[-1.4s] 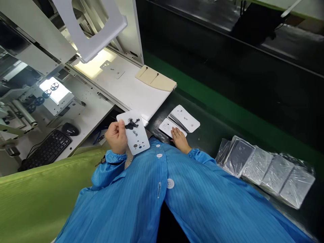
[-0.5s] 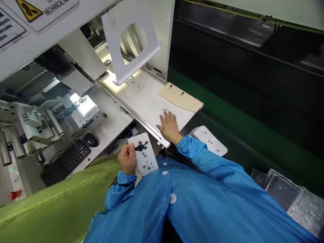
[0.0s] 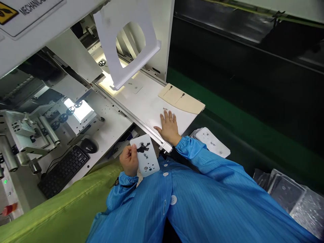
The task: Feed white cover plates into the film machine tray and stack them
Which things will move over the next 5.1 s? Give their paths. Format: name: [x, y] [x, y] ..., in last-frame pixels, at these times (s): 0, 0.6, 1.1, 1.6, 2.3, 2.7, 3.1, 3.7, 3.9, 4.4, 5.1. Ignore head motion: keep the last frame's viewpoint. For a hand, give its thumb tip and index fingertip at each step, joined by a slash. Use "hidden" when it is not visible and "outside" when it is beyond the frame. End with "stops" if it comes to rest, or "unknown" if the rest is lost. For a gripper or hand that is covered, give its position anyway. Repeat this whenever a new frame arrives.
white cover plate with camera holes: [145, 155] [154, 156] [170, 173] [183, 188] [192, 179] [196, 175] [197, 171] [198, 164] [196, 165] [193, 166] [194, 170]
white cover plate with camera holes: [168, 113] [166, 128] stops
black film scrap: [143, 148] [153, 149] [167, 164] [179, 176] [192, 180] [193, 183] [188, 178] [188, 178] [187, 178] [183, 171] [188, 177]
left hand: [134, 145]/[136, 150] [143, 145]/[145, 151] [164, 160]/[162, 163] [169, 171]/[169, 174] [186, 183]/[184, 175] [187, 182]/[183, 178] [175, 178]/[176, 174] [181, 181]/[180, 175] [178, 179]/[177, 176] [175, 177]/[176, 175] [178, 176]/[175, 179]
right hand: [154, 126]/[160, 114] [162, 149]/[159, 141] [173, 160]/[170, 160] [192, 182]/[186, 181] [200, 175]/[201, 175] [199, 179]/[197, 182] [200, 188]/[201, 197] [194, 179]/[191, 181] [194, 180]/[189, 183] [192, 187]/[203, 178] [191, 178]/[188, 179]

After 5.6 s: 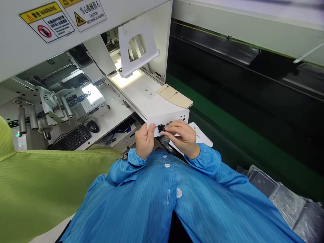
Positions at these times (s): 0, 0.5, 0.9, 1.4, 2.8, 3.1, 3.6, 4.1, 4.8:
white cover plate with camera holes: [168, 122] [163, 122] [145, 124] [141, 123] [135, 119] [137, 120] [152, 116] [160, 124] [158, 129]
white cover plate with camera holes: hidden hidden [181, 143] [181, 141] [164, 108] [164, 105] [153, 98] stops
black film scrap: [161, 128] [157, 126] [142, 127] [137, 126] [130, 122] [132, 123] [150, 119] [155, 129] [157, 134]
left hand: [154, 124]/[155, 131] [148, 121]/[151, 125] [133, 123]/[137, 124] [129, 122]/[132, 123] [124, 119]/[127, 123] [125, 119]/[129, 122] [144, 114]/[144, 124] [149, 121]/[147, 132] [152, 127]/[148, 138]
right hand: [164, 133]/[166, 132] [171, 134]/[167, 128] [181, 149]/[180, 145] [185, 149]/[182, 146] [155, 115]/[158, 108] [158, 112]/[158, 107] [151, 116]/[149, 117] [157, 126]/[153, 128] [159, 131]/[157, 131]

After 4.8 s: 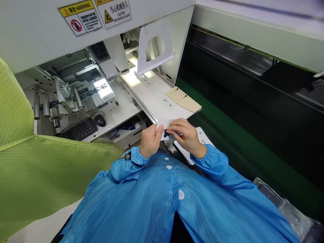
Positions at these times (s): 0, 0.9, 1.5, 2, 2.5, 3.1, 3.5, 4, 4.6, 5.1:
white cover plate with camera holes: [168, 129] [170, 131] [171, 132] [172, 133] [172, 132] [173, 134] [174, 135] [173, 133] [172, 127] [173, 130]
left hand: [162, 126]/[157, 136] [162, 124]/[157, 134] [164, 124]/[158, 135] [167, 125]/[160, 136] [166, 124]/[160, 135] [163, 122]/[157, 133] [168, 126]/[160, 134] [162, 123]/[158, 131] [164, 124]/[160, 130] [167, 125]/[160, 134]

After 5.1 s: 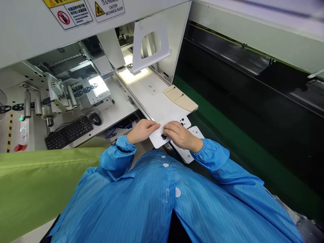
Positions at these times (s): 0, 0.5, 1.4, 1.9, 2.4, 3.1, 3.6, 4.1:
white cover plate with camera holes: [169, 130] [168, 117] [170, 115] [166, 114] [140, 119] [142, 117] [140, 114] [143, 113]
white cover plate with camera holes: [184, 153] [184, 153] [184, 153] [184, 153] [182, 145] [172, 107] [167, 109] [173, 115]
black film scrap: [164, 136] [166, 126] [170, 126] [166, 123] [142, 127] [144, 124] [141, 120] [144, 118]
left hand: [162, 125]/[156, 133] [161, 121]/[156, 132] [162, 125]/[161, 132] [159, 122]/[158, 130] [136, 126]/[136, 133] [137, 122]/[137, 129] [135, 118]/[135, 125] [138, 116]/[138, 123]
right hand: [167, 133]/[162, 134] [167, 132]/[171, 126] [171, 125]/[174, 131] [186, 119]/[179, 125] [182, 155]/[181, 149] [180, 120]/[177, 115] [156, 115]/[163, 109] [160, 120]/[169, 113]

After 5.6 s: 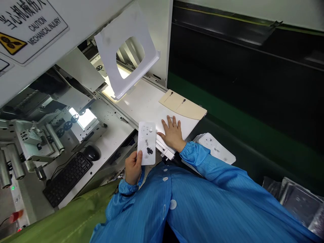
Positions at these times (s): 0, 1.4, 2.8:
white cover plate with camera holes: [147, 143] [157, 137] [175, 161]
black film scrap: [150, 151] [160, 147] [237, 177]
left hand: [142, 151]/[143, 158] [150, 148]/[152, 154] [168, 185]/[168, 187]
right hand: [158, 132]/[162, 120] [159, 157]/[164, 148] [244, 172]/[233, 171]

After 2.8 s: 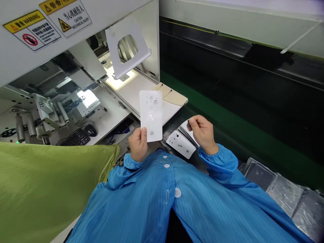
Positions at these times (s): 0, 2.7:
white cover plate with camera holes: [151, 115] [214, 147]
left hand: [144, 128]/[145, 136] [208, 152]/[200, 153]
right hand: [191, 118]/[189, 124] outside

